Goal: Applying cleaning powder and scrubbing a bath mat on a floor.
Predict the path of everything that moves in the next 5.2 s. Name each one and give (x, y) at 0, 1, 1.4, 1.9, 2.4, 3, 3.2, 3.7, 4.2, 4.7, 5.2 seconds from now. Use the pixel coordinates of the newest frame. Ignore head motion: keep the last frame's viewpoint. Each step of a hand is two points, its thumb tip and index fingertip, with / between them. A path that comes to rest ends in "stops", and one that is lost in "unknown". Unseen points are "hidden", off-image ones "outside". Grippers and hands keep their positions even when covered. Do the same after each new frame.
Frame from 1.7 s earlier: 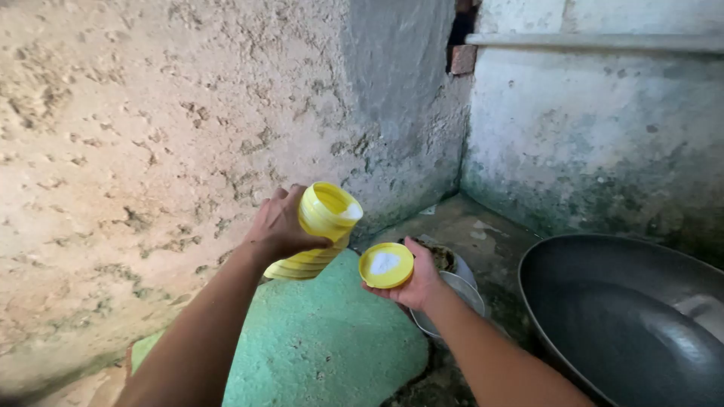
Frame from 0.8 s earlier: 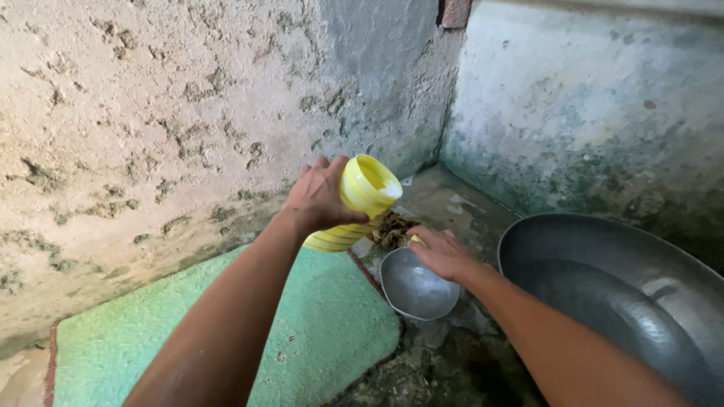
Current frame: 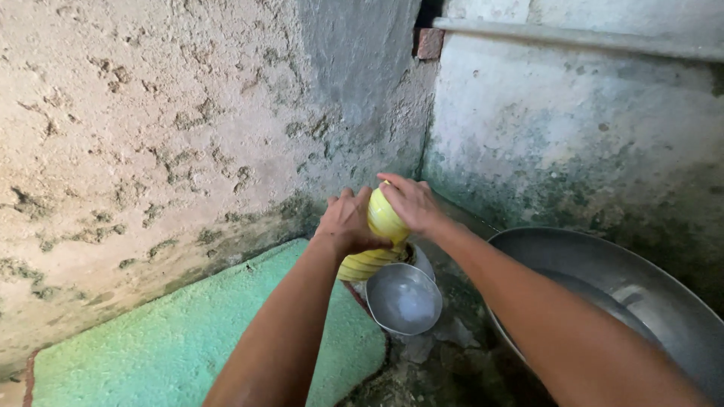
yellow ribbed plastic jar: (368, 249) (455, 202) (480, 218) (476, 231) (461, 229) stops
round yellow jar lid: (387, 214) (487, 173) (493, 187) (493, 196) (473, 203) stops
left hand: (389, 249)/(368, 195) (487, 206)/(462, 176) (484, 213)/(465, 185) (458, 233)/(444, 213) (389, 267)/(394, 257) (384, 296)/(386, 282) (385, 303)/(385, 292) (381, 297)/(383, 288) stops
right hand: (385, 193)/(379, 181) (468, 179)/(471, 160) (472, 197)/(472, 175) (467, 209)/(462, 186) (410, 273)/(414, 271) (402, 325)/(410, 325) (399, 328)/(404, 330) (400, 330)/(399, 327) (402, 325)/(405, 327) (406, 320)/(406, 318) (407, 329)/(400, 316)

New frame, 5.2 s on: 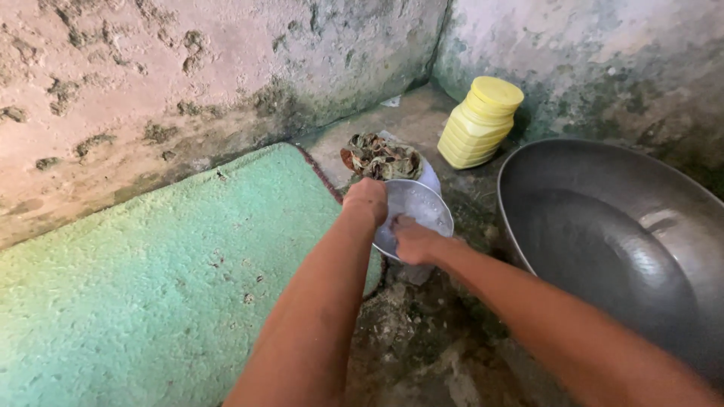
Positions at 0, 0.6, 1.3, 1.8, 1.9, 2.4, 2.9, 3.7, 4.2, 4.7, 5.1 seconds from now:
right hand: (402, 243)/(394, 231) (402, 247)/(396, 237) (405, 241)/(392, 226) (393, 235)/(384, 226) (404, 259)/(397, 243) (408, 255)/(400, 243) (398, 246)/(390, 236) (402, 250)/(394, 245) (403, 243)/(395, 230) (412, 257)/(407, 252) (402, 236)/(396, 227)

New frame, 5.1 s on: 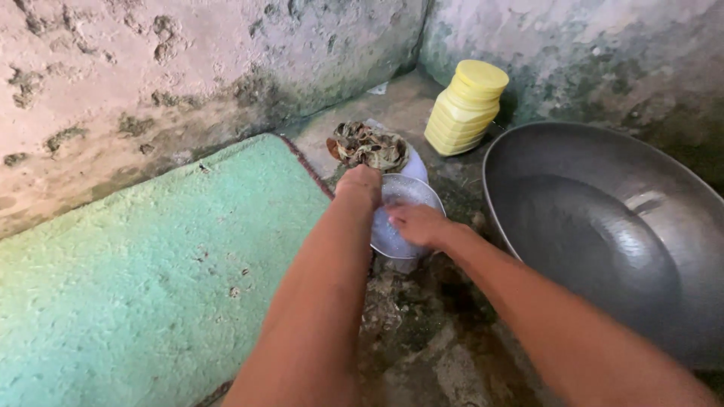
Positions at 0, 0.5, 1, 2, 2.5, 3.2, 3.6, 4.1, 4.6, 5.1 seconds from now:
dirty brown-green rag: (369, 147) (369, 147) (369, 147) (369, 147) (369, 147) (347, 133) (347, 130) (343, 134) (351, 94) (330, 66)
left hand: (372, 189)/(372, 182) (370, 185)/(373, 181) (371, 185)/(374, 181) (361, 165)/(362, 157) (352, 143)/(360, 135) (287, 83)/(293, 79) (274, 86)/(281, 77) (278, 113)/(286, 105) (336, 71)/(334, 74) outside
right hand: (392, 220)/(386, 211) (400, 221)/(385, 205) (397, 228)/(388, 209) (418, 164)/(407, 162) (401, 155)/(397, 160) (355, 127)/(349, 118) (367, 155)/(356, 149) (334, 96)/(339, 102) outside/(335, 20) (307, 24)/(306, 28)

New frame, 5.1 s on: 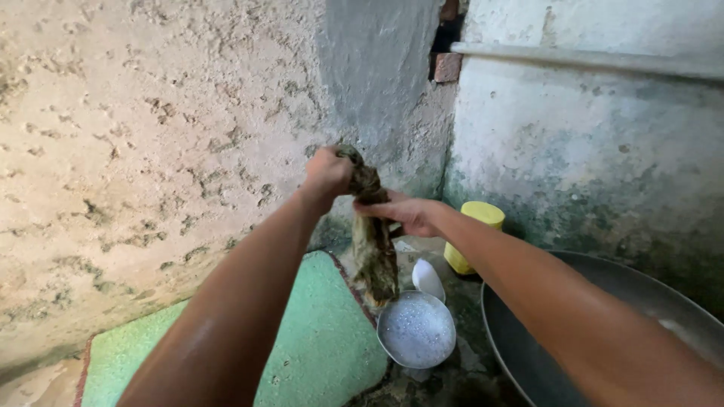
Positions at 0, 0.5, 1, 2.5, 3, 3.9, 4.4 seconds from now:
dirty brown-green rag: (372, 226) (379, 196) (386, 188) (413, 292) (420, 325) (420, 330) (427, 332)
left hand: (348, 165)/(354, 163) (341, 129)/(338, 128) (368, 164)/(365, 172) (413, 308)/(396, 293) (408, 332)/(411, 328) (420, 340)/(413, 326) (422, 333)/(416, 320)
right hand: (359, 208)/(359, 202) (397, 234)/(392, 229) (384, 157)/(380, 158) (422, 285)/(414, 282) (418, 316)/(405, 308) (431, 339)/(424, 328) (423, 334)/(418, 324)

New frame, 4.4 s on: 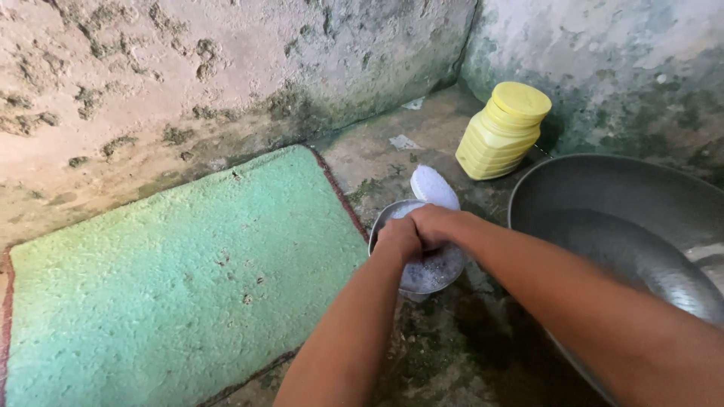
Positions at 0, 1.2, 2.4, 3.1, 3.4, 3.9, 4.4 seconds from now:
dirty brown-green rag: (421, 248) (411, 184) (425, 203) (423, 206) (417, 204) (339, 145) (303, 109)
left hand: (415, 247)/(408, 232) (404, 168)/(414, 177) (404, 195)/(391, 201) (404, 204)/(398, 202) (348, 175)/(335, 170) (215, 141)/(208, 124) (153, 151)/(156, 140)
right hand: (416, 249)/(410, 237) (428, 132)/(396, 194) (397, 174)/(414, 200) (392, 180)/(403, 196) (385, 192)/(399, 190) (317, 132)/(336, 115) (288, 107)/(301, 85)

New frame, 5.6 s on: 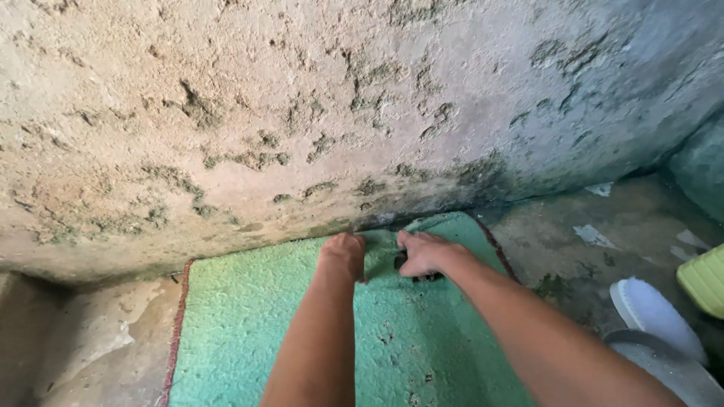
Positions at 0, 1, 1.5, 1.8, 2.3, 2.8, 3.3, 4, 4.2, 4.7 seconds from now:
dirty brown-green rag: (409, 266) (457, 273) outside outside outside outside outside (457, 303) (455, 276) (429, 240)
green bath mat with red trim: (356, 322) (373, 360) (359, 390) (359, 390) (358, 358) (360, 348) (360, 345) (359, 327) stops
left hand: (363, 283)/(359, 251) (310, 308)/(303, 273) outside outside outside outside outside (333, 315)/(338, 300) (340, 300)/(335, 275) (371, 282)/(355, 244)
right hand: (409, 272)/(403, 244) (451, 287)/(462, 264) outside outside outside outside outside (426, 300)/(431, 273) (433, 270)/(439, 252) (422, 244)/(433, 230)

